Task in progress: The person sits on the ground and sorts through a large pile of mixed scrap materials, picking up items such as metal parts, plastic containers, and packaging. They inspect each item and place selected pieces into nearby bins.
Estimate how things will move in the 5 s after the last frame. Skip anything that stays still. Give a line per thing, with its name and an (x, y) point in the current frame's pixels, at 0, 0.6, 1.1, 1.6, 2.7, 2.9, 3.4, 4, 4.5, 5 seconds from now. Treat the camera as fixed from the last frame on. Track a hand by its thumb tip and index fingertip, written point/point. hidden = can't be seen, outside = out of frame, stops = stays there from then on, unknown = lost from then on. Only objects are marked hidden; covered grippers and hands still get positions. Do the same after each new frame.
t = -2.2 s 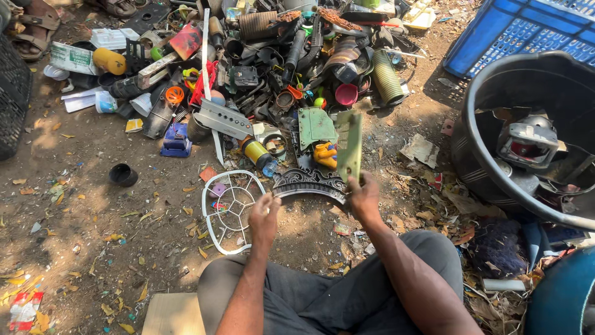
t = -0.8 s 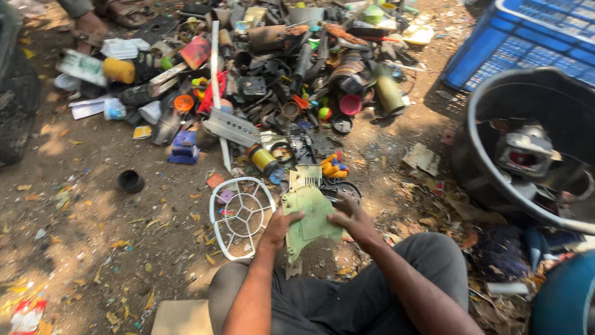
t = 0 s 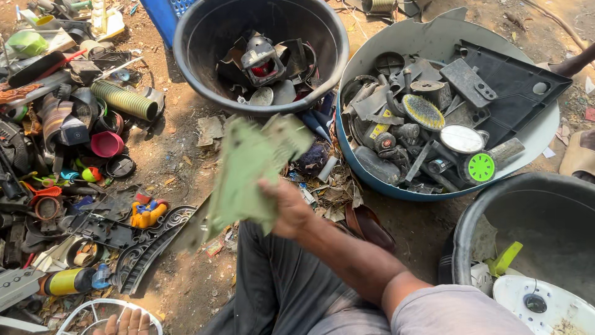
black ornate curved plastic piece: (153, 247) (153, 247) (142, 258) (114, 180) (97, 231) (108, 240) (144, 272) (127, 249) (136, 280) outside
white plastic web-shaped grille: (107, 318) (107, 318) (107, 318) (107, 318) outside (112, 317) (127, 308) (93, 279) (114, 264) (129, 299)
long flat black plastic part: (98, 230) (98, 230) (98, 230) (112, 234) hidden hidden hidden hidden hidden hidden
left hand: (97, 317)/(121, 299) outside (135, 309)/(121, 313) (137, 250)/(121, 263) outside outside (124, 274)/(108, 281) outside (100, 325)/(107, 304) outside
right hand: (268, 188)/(254, 188) (213, 201)/(196, 192) (177, 241)/(175, 212) (141, 188)/(151, 180) (135, 226)/(128, 215) (137, 246)/(133, 236) (145, 274)/(147, 264) (136, 255)/(137, 233) (162, 271)/(155, 268) (180, 293)/(161, 292)

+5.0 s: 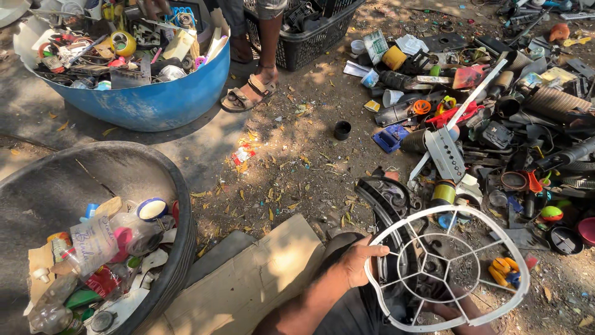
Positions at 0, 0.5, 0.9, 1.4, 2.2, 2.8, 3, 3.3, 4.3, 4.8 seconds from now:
black ornate curved plastic piece: (398, 228) (353, 230) (135, 77) hidden hidden hidden hidden hidden hidden hidden
white plastic web-shaped grille: (446, 268) (415, 240) (167, 43) hidden hidden hidden hidden hidden hidden hidden
grey perforated plate: (446, 154) (446, 154) (446, 154) (446, 154) (448, 153) (499, 251) (499, 251) (499, 251) outside hidden
blue square plastic holder: (390, 138) (390, 138) (390, 138) (390, 138) (390, 138) (400, 130) (407, 133) (450, 222) (426, 235) (426, 235)
left hand: (384, 251)/(389, 242) (357, 236)/(368, 234) (142, 77)/(158, 71) (332, 174)/(333, 173) (434, 160)/(430, 129) (405, 153)/(394, 126) (405, 153)/(396, 135) (442, 228)/(448, 211) (393, 43)/(401, 20) (351, 141)/(337, 128)
right hand: (430, 302)/(428, 280) (443, 297)/(436, 272) (457, 291)/(456, 287) (435, 284)/(440, 274) (424, 302)/(452, 276) (422, 297)/(451, 274) (421, 296)/(450, 274) (420, 297)/(448, 278) (415, 302)/(442, 279) (419, 308)/(448, 287)

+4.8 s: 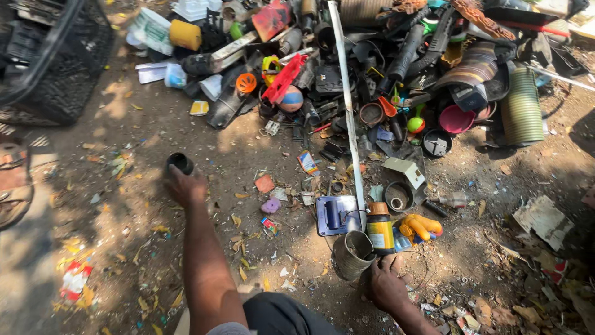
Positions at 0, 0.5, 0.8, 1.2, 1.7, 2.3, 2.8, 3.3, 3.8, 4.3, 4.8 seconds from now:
olive grey pipe section: (352, 255) (352, 255) (352, 255) (352, 255) (352, 255) (352, 255) (352, 255) (352, 255) (352, 255) (341, 267) (342, 259)
small black plastic cup: (179, 165) (367, 188) (380, 172) stops
orange and blue plastic toy: (419, 228) (419, 228) (419, 228) (419, 228) (419, 228) (419, 228) (419, 228) (419, 228) (419, 228) (424, 227) (289, 237)
red plastic toy gun shell: (284, 78) (284, 78) (284, 78) (284, 78) (284, 78) (303, 75) (314, 108) stops
black square plastic casing: (329, 79) (329, 79) (329, 81) (329, 84) hidden hidden (339, 171) (324, 168) stops
left hand: (202, 170)/(176, 164) (316, 180)/(309, 157) (340, 117)/(332, 84) (343, 107)/(337, 72) (338, 162)/(346, 152) (355, 97)/(336, 94) (348, 207)/(342, 180) (348, 284)/(347, 282) (325, 241)/(313, 224) (338, 244)/(333, 229) (298, 235)/(279, 220)
right hand: (363, 297)/(376, 256) (366, 299)/(380, 257) (362, 294)/(375, 259) (365, 283)/(371, 265) (360, 290)/(373, 256) (363, 282)/(368, 258) (355, 284)/(366, 259) (374, 257)/(368, 254) (504, 240)/(507, 228) (416, 239)/(422, 231) (345, 273)/(353, 258)

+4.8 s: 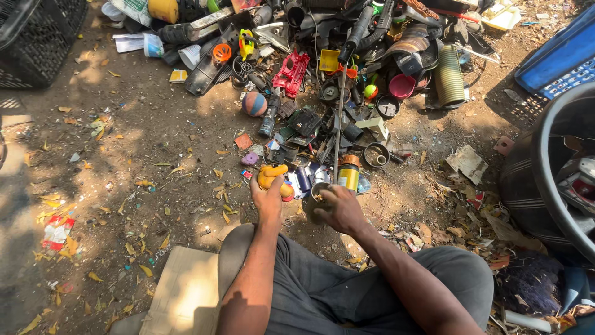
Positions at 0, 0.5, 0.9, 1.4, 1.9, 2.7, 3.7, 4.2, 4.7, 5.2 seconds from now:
long white plastic strip: (338, 140) (338, 140) (338, 140) (338, 140) (338, 140) (337, 131) (282, 138) (239, 235) outside outside
olive grey pipe section: (319, 202) (367, 194) (344, 196) (323, 186) (331, 185) outside hidden hidden hidden hidden
orange and blue plastic toy: (273, 179) (233, 180) outside hidden hidden hidden hidden hidden outside outside
left hand: (281, 175)/(264, 167) (224, 177)/(218, 167) outside (309, 180)/(315, 181) (325, 188)/(322, 193) (332, 211)/(325, 213) (303, 190)/(307, 170) (237, 244)/(248, 229) outside (262, 189)/(254, 178)
right hand: (323, 207)/(328, 196) (365, 196)/(371, 196) (348, 199)/(351, 198) (330, 206)/(330, 197) (326, 213)/(349, 178) outside (348, 214)/(343, 205) (340, 208)/(339, 191) (355, 204)/(358, 187) (340, 210)/(343, 195)

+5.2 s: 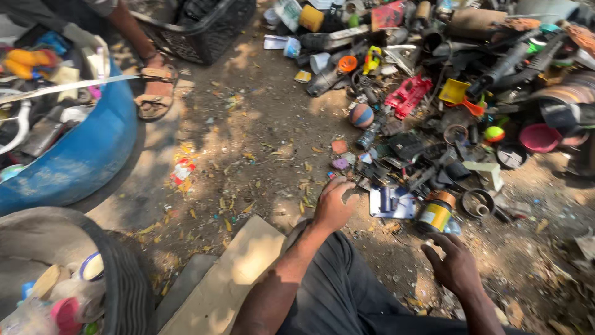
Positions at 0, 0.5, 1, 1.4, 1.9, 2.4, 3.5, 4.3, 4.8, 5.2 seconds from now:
orange and blue striped ball: (362, 115) (362, 115) (362, 115) (362, 115) (370, 108) (457, 215) hidden hidden hidden hidden
small purple plastic piece: (340, 163) (340, 163) (340, 163) (411, 221) (411, 239) hidden hidden hidden hidden hidden
green ribbed hose piece: outside outside outside outside outside outside outside outside (555, 252) outside
left hand: (351, 195)/(347, 183) (385, 183)/(375, 164) (377, 172)/(370, 157) (396, 196)/(392, 187) (365, 123)/(355, 102) (416, 240)/(428, 207) (379, 228)/(373, 205) (400, 235)/(391, 204) (404, 234)/(396, 204) (410, 233)/(402, 204)
right hand: (421, 246)/(428, 233) (415, 231)/(421, 230) (407, 234)/(413, 227) (414, 229)/(425, 215) (410, 238)/(413, 225) (422, 224)/(420, 214) outside (575, 179)/outside (580, 295)/outside unknown

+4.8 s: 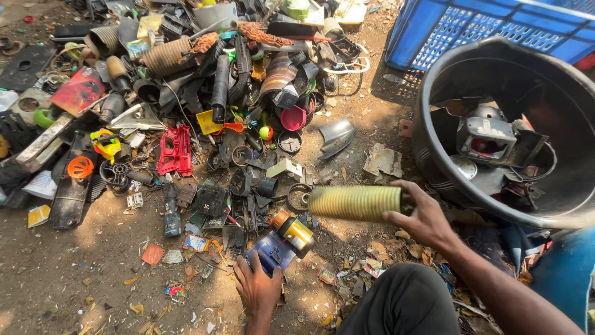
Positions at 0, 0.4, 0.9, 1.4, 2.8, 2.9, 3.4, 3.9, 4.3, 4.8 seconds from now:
green ribbed hose piece: (358, 203) (453, 164) outside hidden hidden hidden hidden hidden hidden hidden
brown vase with gold stripes: (277, 77) (277, 77) (277, 77) (277, 77) (286, 86) (282, 91) (198, 178) (192, 184) stops
red and black labelled lid: hidden hidden hidden hidden hidden hidden (261, 215) (280, 277) stops
long clear blue packaging sleeve: hidden hidden hidden (298, 96) (299, 107) (292, 116) (261, 141) (261, 141) (263, 214) (240, 244)
black rectangular plastic tray: hidden hidden hidden hidden hidden hidden hidden (285, 82) (297, 183) (354, 140)
left hand: (278, 267)/(250, 249) (279, 266)/(253, 249) (272, 268)/(249, 252) (252, 260)/(230, 250) (241, 245)/(225, 241) (242, 244)/(226, 241) (233, 247)/(216, 244) (237, 241)/(219, 241) (215, 247)/(195, 250) (212, 252)/(194, 251)

